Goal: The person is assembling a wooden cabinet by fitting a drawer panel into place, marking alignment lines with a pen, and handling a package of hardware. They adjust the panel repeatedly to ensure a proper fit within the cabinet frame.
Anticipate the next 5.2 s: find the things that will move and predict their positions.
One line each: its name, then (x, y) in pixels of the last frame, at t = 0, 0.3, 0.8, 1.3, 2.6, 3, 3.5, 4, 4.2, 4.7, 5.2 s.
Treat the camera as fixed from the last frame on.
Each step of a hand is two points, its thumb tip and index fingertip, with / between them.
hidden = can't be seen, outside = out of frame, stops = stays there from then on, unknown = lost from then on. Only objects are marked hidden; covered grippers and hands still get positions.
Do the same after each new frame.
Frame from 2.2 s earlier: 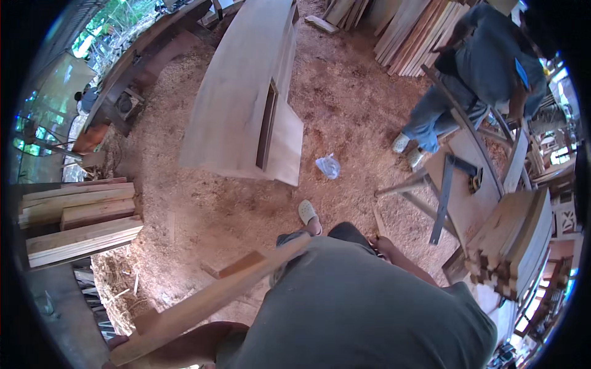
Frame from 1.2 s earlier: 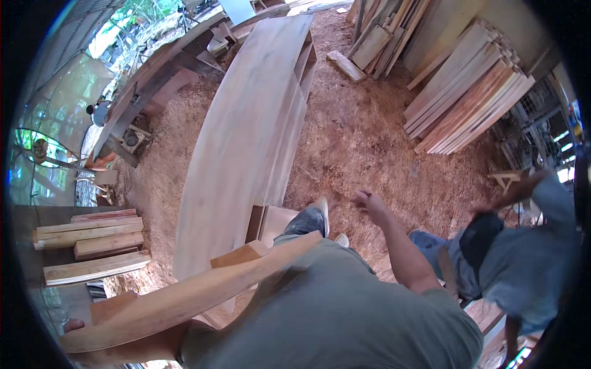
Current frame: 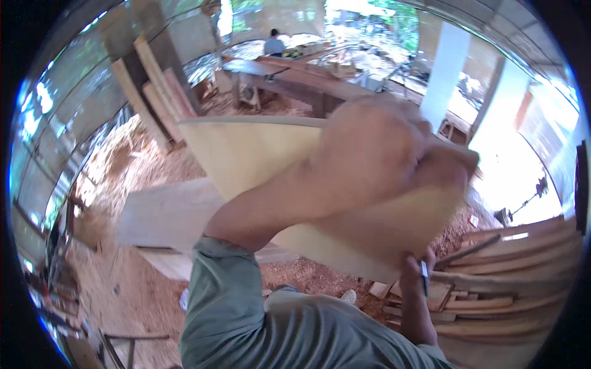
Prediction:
wooden cabinet door panel: (323, 208) (395, 242) (376, 274) (352, 264) (349, 232) (348, 227) (340, 222) (338, 221) (338, 219) (338, 227) (336, 225)
black and grey marker pen: (425, 278) (465, 287) (451, 282) (415, 262) (412, 238) (411, 232) (408, 222) (411, 217) (411, 218) (402, 231) (400, 230)
left hand: (407, 160)/(382, 131) (382, 244)/(350, 217) (390, 278)/(376, 274) (360, 269)/(350, 268) (304, 261)/(311, 262) (302, 258)/(308, 252) (300, 255)/(307, 250) (308, 251)/(309, 250) (309, 250)/(315, 248) stops
right hand: (402, 256)/(406, 246) (455, 273)/(457, 272) (444, 271)/(445, 267) (407, 255)/(409, 249) (410, 228)/(411, 217) (409, 224)/(410, 218) (403, 214)/(406, 211) (405, 212)/(408, 208) (405, 213)/(409, 209) (396, 222)/(395, 221) (395, 224)/(397, 220)

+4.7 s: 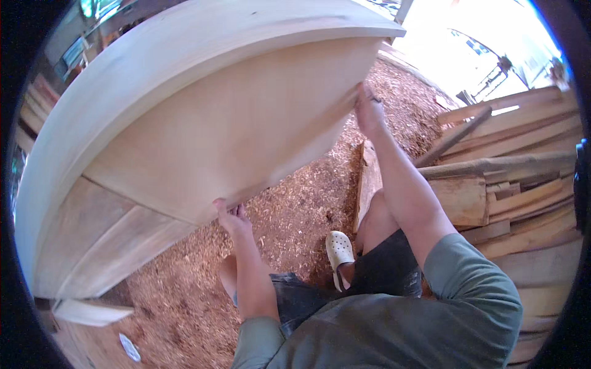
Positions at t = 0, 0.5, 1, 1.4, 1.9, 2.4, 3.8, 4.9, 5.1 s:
wooden cabinet door panel: (245, 134) (241, 132) (241, 120) (240, 120) (247, 117) (249, 110) (234, 129) (240, 118) (241, 115)
black and grey marker pen: (376, 100) (372, 97) (379, 70) (376, 95) (382, 78) (377, 99) (364, 84) (404, 44) hidden
left hand: (216, 200)/(220, 198) (221, 199)/(226, 196) (224, 193)/(229, 189) (226, 195)/(231, 191) (226, 193)/(232, 190) (227, 191)/(236, 190) (211, 203)/(222, 196) (238, 187)/(245, 187) (240, 188)/(246, 189)
right hand: (360, 84)/(353, 87) (360, 85)/(358, 84) (368, 61)/(369, 59) (367, 82)/(361, 80) (372, 67)/(369, 65) (365, 85)/(361, 82) (351, 77)/(355, 74) (387, 43)/(388, 33) (379, 46)/(377, 46)

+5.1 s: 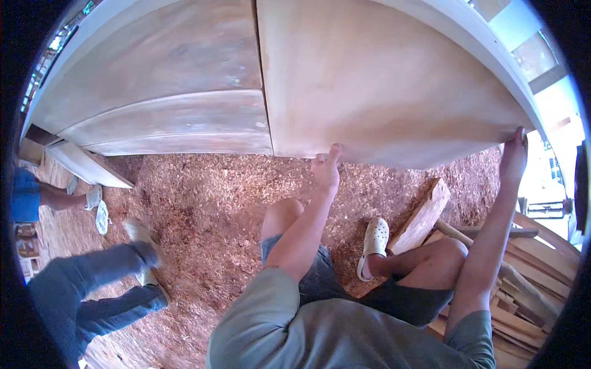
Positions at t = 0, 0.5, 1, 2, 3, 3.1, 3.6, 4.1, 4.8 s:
right hand: (517, 129)/(512, 125) (508, 134)/(501, 130) (506, 134)/(497, 132) (502, 136)/(494, 133) (501, 136)/(497, 135) (502, 136)/(498, 136) (502, 137)/(499, 137) (502, 136)/(497, 134) (501, 137)/(495, 134)

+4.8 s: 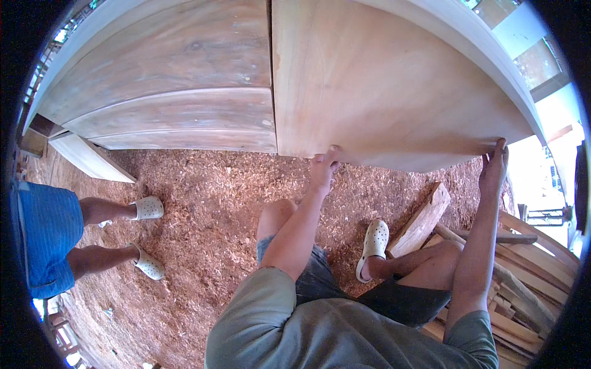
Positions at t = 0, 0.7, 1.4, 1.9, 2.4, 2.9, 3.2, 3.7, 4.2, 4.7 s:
wooden cabinet door panel: (388, 92) (385, 108) (386, 116) (370, 112) (384, 117) (393, 119) (401, 121) (406, 124) (399, 119) (397, 119)
black and grey marker pen: hidden (507, 155) (508, 145) (508, 117) (501, 116) stops
left hand: (332, 149)/(335, 154) (294, 155)/(318, 151) (293, 152)/(305, 156) (306, 154)/(312, 159) (234, 257)/(240, 256) (222, 284)/(236, 280) (83, 322)/(88, 295) unknown
right hand: (502, 141)/(497, 138) (506, 142)/(492, 139) (496, 119)/(535, 134) (487, 110)/(516, 87) (487, 104)/(513, 91) (486, 102)/(511, 89) (486, 104)/(510, 90) (487, 102)/(509, 90) stops

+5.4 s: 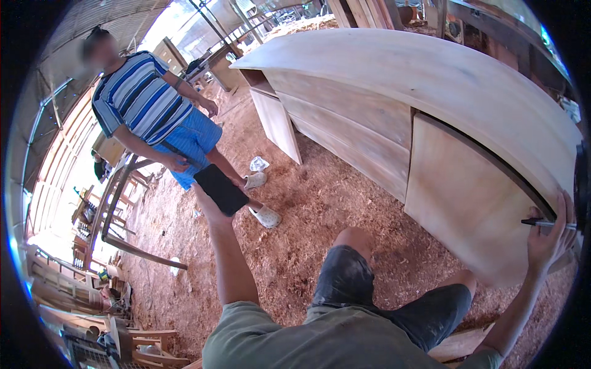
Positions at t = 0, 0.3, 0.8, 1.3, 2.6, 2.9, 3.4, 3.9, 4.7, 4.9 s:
black smartphone: (221, 189) (202, 191) (206, 192) (203, 191) (202, 186) (203, 181) (206, 173) (193, 176) (180, 185) (175, 186)
left hand: (193, 181)/(216, 169) (176, 187)/(197, 173) (187, 195)/(196, 182) (191, 193)/(200, 180) (185, 192)/(201, 175) (186, 187)/(200, 169) (188, 177)/(207, 160) (180, 179)/(186, 166) (168, 191)/(174, 178) (165, 190)/(170, 176)

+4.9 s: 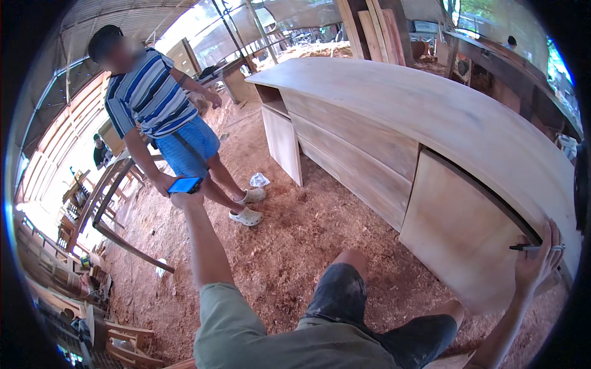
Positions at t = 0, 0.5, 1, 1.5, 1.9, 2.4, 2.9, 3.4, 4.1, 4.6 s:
wooden cabinet door panel: (462, 233) (471, 230) (475, 233) (479, 234) (481, 229) (476, 226) (467, 224) (482, 235) (484, 231) (480, 226)
black and grey marker pen: (537, 247) (534, 251) (537, 252) (538, 256) (535, 250) (537, 257) (539, 254) (540, 303) (545, 281) (541, 277)
left hand: (172, 187)/(179, 175) (228, 170)/(234, 167) (372, 349)/(370, 341) (325, 310)/(319, 302) (318, 320)/(313, 315) (420, 273)/(416, 276) (423, 261)/(427, 256) (424, 254)/(434, 254) (396, 216)/(397, 220) (393, 218)/(387, 221)
right hand: (531, 235)/(551, 221) (531, 243)/(548, 225) (529, 240)/(549, 229) (525, 241)/(548, 231) (524, 238)/(542, 226) (526, 240)/(550, 229) (534, 235)/(558, 224) (543, 286)/(553, 299) (556, 271)/(552, 275) (553, 264)/(550, 270)

